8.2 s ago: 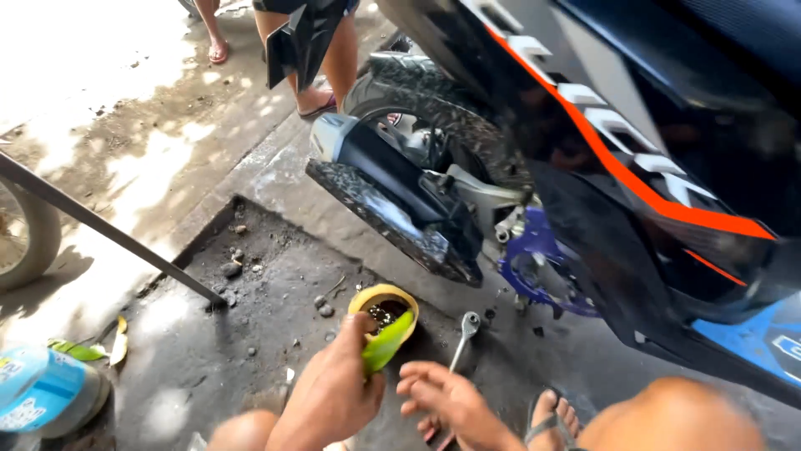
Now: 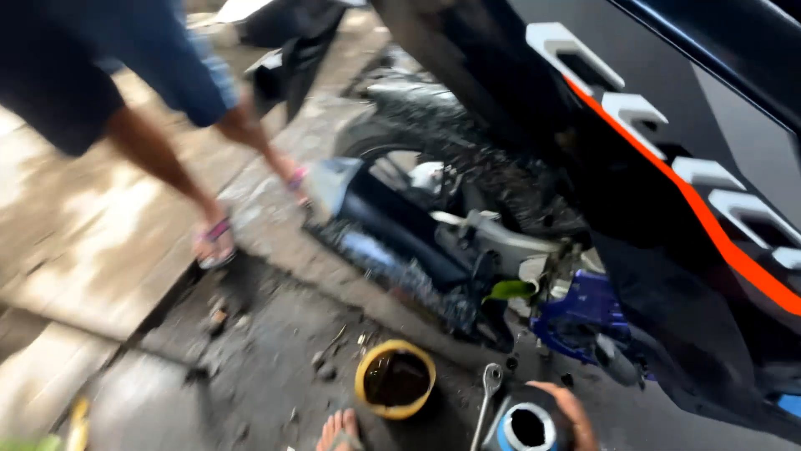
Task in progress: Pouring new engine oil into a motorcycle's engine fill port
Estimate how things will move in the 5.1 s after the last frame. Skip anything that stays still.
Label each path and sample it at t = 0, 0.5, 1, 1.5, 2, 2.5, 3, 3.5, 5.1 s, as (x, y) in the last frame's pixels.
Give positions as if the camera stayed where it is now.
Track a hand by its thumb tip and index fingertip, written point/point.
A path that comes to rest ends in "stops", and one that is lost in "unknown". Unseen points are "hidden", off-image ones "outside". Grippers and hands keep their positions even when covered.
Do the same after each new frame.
green leaf: (511, 289) (511, 289) (511, 289) (511, 289) (511, 289) (511, 289) (511, 289) (511, 289) (498, 247)
black engine oil bottle: (531, 426) (516, 431) (482, 444) (521, 447) (474, 368) (472, 423) (553, 432) (517, 433) (563, 330)

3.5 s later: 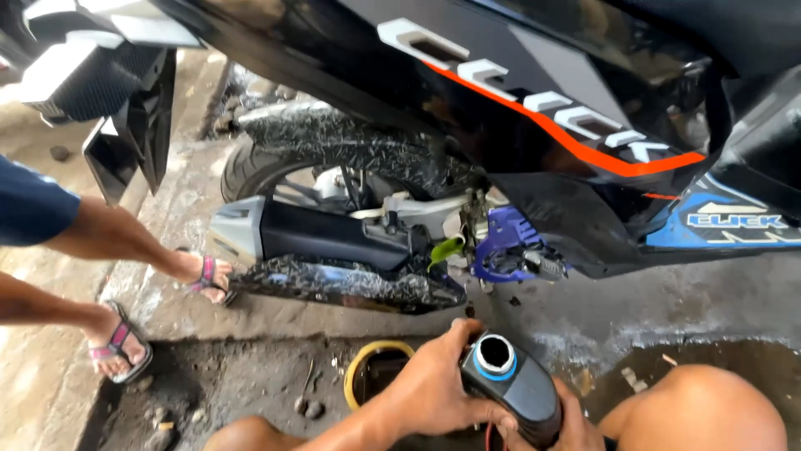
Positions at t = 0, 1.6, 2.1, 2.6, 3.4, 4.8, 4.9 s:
black engine oil bottle: (513, 392) (512, 292) (503, 295) (531, 318) (519, 306) (507, 290) (506, 290)
left hand: (512, 415)/(484, 323) (453, 265)/(440, 242) (527, 302)/(482, 257) (564, 338)/(497, 264) (438, 271)/(441, 249) (445, 266)/(443, 263) (446, 268)/(443, 264)
right hand: (501, 409)/(546, 378) (501, 324)/(541, 295) unknown

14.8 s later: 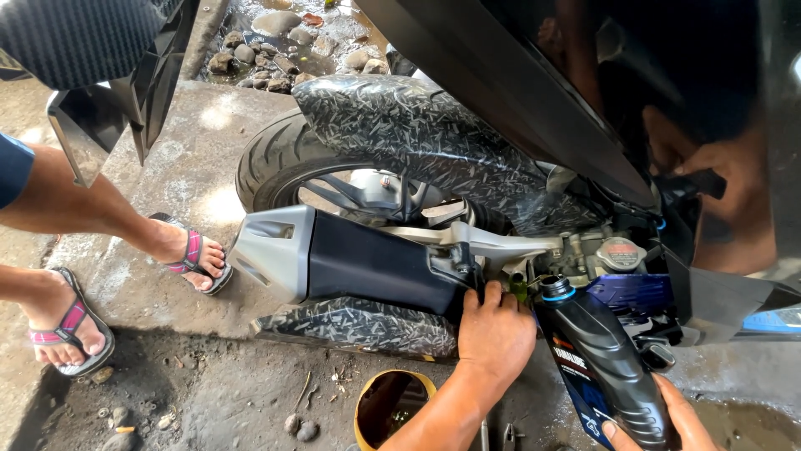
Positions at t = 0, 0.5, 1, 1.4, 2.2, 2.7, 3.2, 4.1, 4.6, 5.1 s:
right hand: (603, 421)/(628, 379) (604, 422)/(629, 378) (606, 422)/(632, 377) (605, 423)/(631, 376) (604, 422)/(629, 376) (608, 422)/(642, 366) (614, 424)/(654, 372) stops

